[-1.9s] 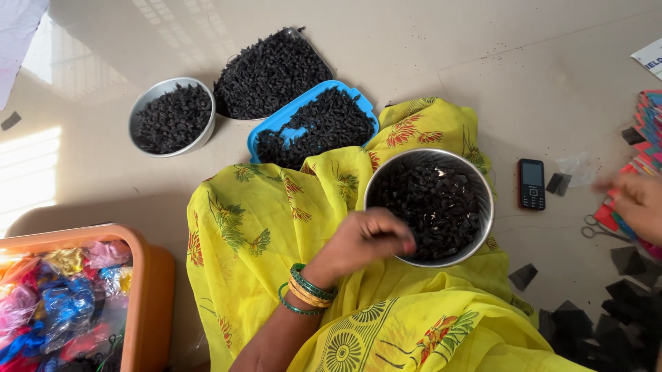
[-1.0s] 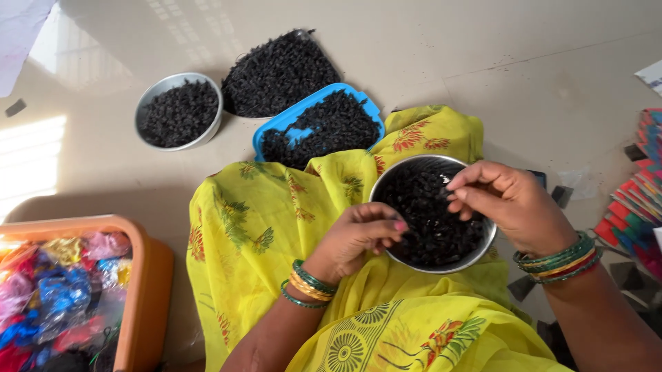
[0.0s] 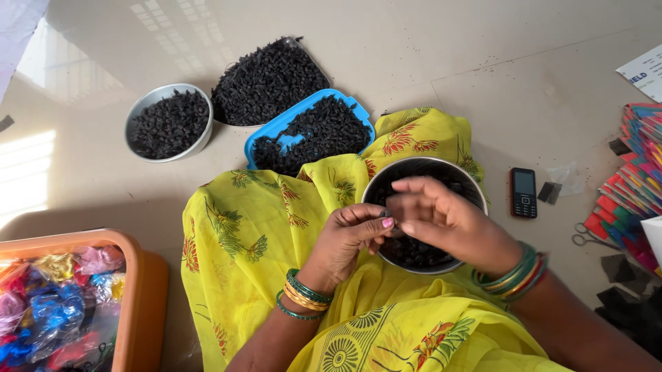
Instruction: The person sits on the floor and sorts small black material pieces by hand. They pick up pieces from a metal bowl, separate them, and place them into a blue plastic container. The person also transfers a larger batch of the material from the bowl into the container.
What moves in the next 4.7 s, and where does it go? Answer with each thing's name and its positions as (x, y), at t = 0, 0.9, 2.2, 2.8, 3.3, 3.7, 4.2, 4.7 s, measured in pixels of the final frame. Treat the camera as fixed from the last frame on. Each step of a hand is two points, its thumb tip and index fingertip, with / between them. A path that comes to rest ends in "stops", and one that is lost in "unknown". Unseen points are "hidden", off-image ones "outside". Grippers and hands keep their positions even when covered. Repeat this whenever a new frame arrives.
steel bowl of black pieces: (424, 214) (424, 214) (424, 214) (424, 214) (424, 214) (424, 214) (424, 214) (411, 220)
small black thread-wrapped piece: (392, 220) (366, 199) (371, 210) (373, 215) (350, 208) (345, 204) (343, 201) hidden
left hand: (385, 222)/(387, 219) (372, 205)/(369, 208) (369, 218)/(366, 210) (375, 221)/(370, 215) (350, 210)/(352, 208) (352, 207)/(354, 205) (349, 205)/(353, 203) (350, 193)/(352, 187)
right hand: (406, 223)/(394, 197) (421, 204)/(417, 206) (444, 253)/(419, 239) (405, 253)/(377, 202) (429, 240)/(410, 210) (556, 205)/(545, 198) (617, 175)/(603, 167) (455, 204)/(457, 188)

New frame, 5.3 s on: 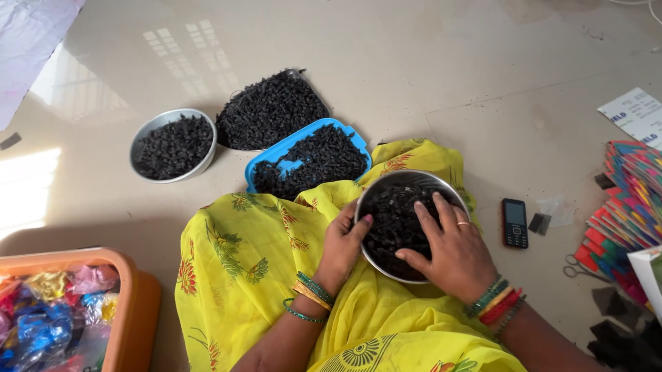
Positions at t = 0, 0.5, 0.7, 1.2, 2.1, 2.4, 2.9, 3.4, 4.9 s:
steel bowl of black pieces: (412, 225) (438, 244) (444, 236) stops
small black thread-wrapped piece: hidden hidden hidden (401, 245) (383, 234) hidden hidden hidden hidden
left hand: (370, 217)/(372, 198) (392, 233)/(395, 216) (372, 236)/(366, 220) (406, 259)/(421, 234) (390, 241)/(392, 236) (396, 273)/(396, 273) (375, 235)/(378, 236) stops
right hand: (401, 252)/(420, 202) (439, 232)/(440, 219) (481, 226)/(481, 236) (426, 278)/(408, 228) (489, 229)/(477, 235) (594, 247)/(593, 243) (425, 250)/(421, 243) (439, 228)/(429, 224) (428, 236)/(421, 231)

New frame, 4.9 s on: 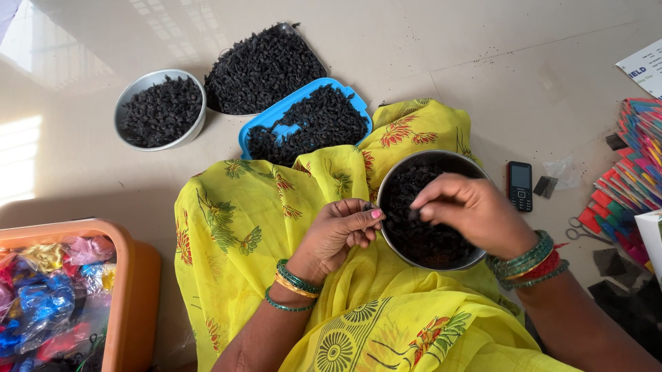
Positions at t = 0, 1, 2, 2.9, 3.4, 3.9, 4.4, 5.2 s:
small black thread-wrapped piece: (413, 215) (375, 211) (366, 205) (358, 206) (338, 204) (351, 208) (346, 209) (345, 194)
left hand: (375, 212)/(375, 215) (383, 218)/(379, 219) (372, 211)/(370, 202) (361, 208)/(365, 199) (337, 207)/(336, 198) (369, 219)/(361, 214) (357, 211)/(359, 206) (359, 198)/(364, 193)
right hand: (426, 212)/(419, 207) (416, 217)/(412, 220) (458, 208)/(446, 183) (415, 242)/(380, 219) (468, 254)/(438, 263) (402, 252)/(367, 210) (491, 231)/(474, 222) (562, 198)/(554, 189)

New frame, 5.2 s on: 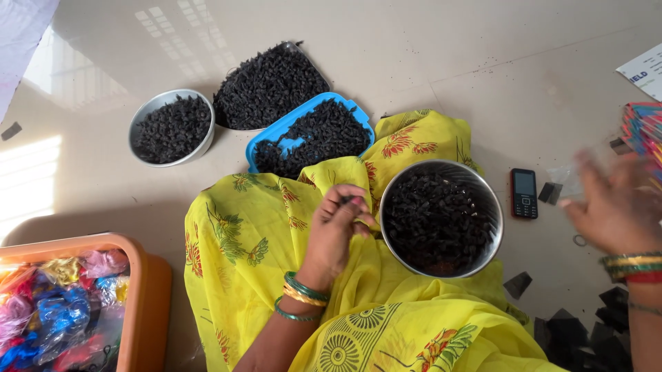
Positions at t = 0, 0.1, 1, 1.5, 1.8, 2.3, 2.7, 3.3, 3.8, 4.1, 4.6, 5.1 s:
steel bowl of black pieces: (441, 219) (441, 219) (292, 129) (233, 121) (272, 140) (311, 154) (322, 168) (355, 191) (360, 209) (359, 206) (371, 201) (371, 201)
left hand: (361, 203)/(366, 198) (346, 197)/(351, 188) (273, 163)/(273, 155) (228, 168)/(224, 163) (258, 175)/(257, 174) (290, 178)/(288, 167) (294, 170)/(300, 170) (316, 175)/(328, 182) (327, 183)/(336, 185) (325, 179)/(333, 190) (335, 179)/(343, 175) (332, 180)/(343, 170)
right hand: (566, 199)/(557, 190) (529, 219)/(536, 217) (388, 186)/(364, 179) (268, 152)/(261, 135) (283, 217)/(275, 200) (402, 145)/(392, 132) (452, 98)/(456, 114) (344, 191)/(347, 177) (417, 101)/(411, 115) (424, 100)/(418, 74) (357, 230)/(359, 169) (349, 238)/(335, 204)

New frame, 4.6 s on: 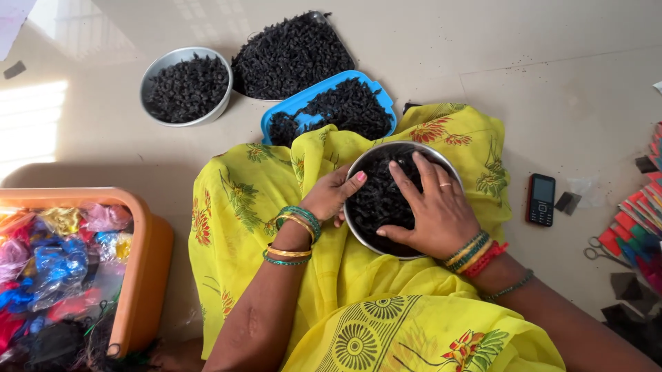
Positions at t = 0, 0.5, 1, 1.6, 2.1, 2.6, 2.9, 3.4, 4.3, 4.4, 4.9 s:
right hand: (383, 229)/(393, 165) (372, 236)/(361, 199) (368, 230)/(359, 182) (372, 221)/(365, 198) (377, 216)/(382, 207) (397, 193)/(397, 177) (415, 246)/(385, 184) (408, 217)/(396, 200) (411, 238)/(407, 195) (403, 247)/(393, 188) (379, 227)/(369, 203)

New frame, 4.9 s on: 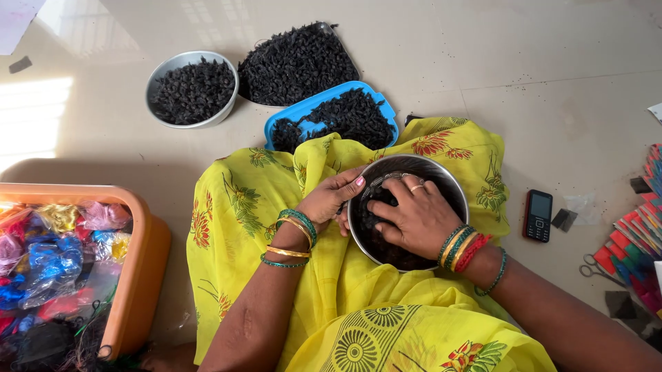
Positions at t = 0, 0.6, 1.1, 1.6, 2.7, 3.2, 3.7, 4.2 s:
steel bowl of black pieces: (408, 213) (407, 214) (401, 211) (374, 173) (364, 161) (387, 203) (390, 205) (392, 206)
left hand: (361, 180)/(373, 170) (363, 181)/(375, 170) (366, 199)/(376, 167) (333, 180)/(334, 141) (322, 176)/(320, 138) (345, 196)/(358, 160) (352, 182)/(359, 162) (348, 174)/(361, 164)
right hand: (378, 232)/(369, 208) (389, 195)/(402, 191) (416, 168)/(419, 173) (430, 142)/(421, 148) (407, 203)/(411, 193) (417, 239)/(383, 189) (380, 205)/(379, 172) (356, 229)/(353, 211)

